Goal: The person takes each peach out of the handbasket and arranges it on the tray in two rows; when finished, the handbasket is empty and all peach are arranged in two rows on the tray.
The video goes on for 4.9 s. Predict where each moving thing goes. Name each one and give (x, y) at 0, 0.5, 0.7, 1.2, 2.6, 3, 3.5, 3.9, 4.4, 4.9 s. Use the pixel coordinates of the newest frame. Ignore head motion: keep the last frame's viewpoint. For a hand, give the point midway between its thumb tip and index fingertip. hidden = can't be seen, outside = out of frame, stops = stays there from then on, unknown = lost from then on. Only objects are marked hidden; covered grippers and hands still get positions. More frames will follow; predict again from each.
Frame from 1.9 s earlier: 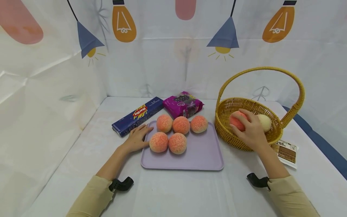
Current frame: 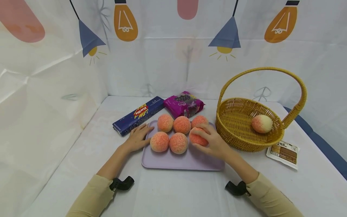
pink and cream peach: (199, 137) (197, 141) (195, 143) (193, 144) stops
right hand: (193, 140) (192, 145) (190, 147) (189, 148) (189, 143) (188, 144) (189, 142) (190, 141) (191, 139) (193, 139)

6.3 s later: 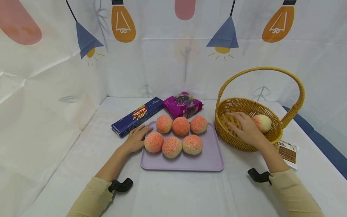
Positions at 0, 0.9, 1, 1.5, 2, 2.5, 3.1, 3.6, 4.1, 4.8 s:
pink and cream peach: (261, 124) (260, 124) (260, 124) (260, 124) (260, 124) (260, 124) (255, 120) (246, 114) (236, 116) (225, 122)
right hand: (230, 120) (250, 122) (252, 123) (255, 127) (256, 127) (255, 126) (251, 121) (242, 116) (231, 118) (222, 124)

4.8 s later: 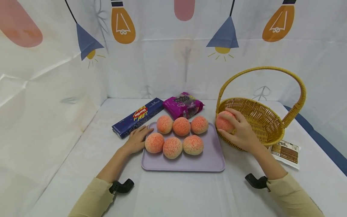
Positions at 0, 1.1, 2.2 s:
pink and cream peach: (226, 122) (213, 137) (213, 144)
right hand: (223, 124) (209, 142) (207, 147)

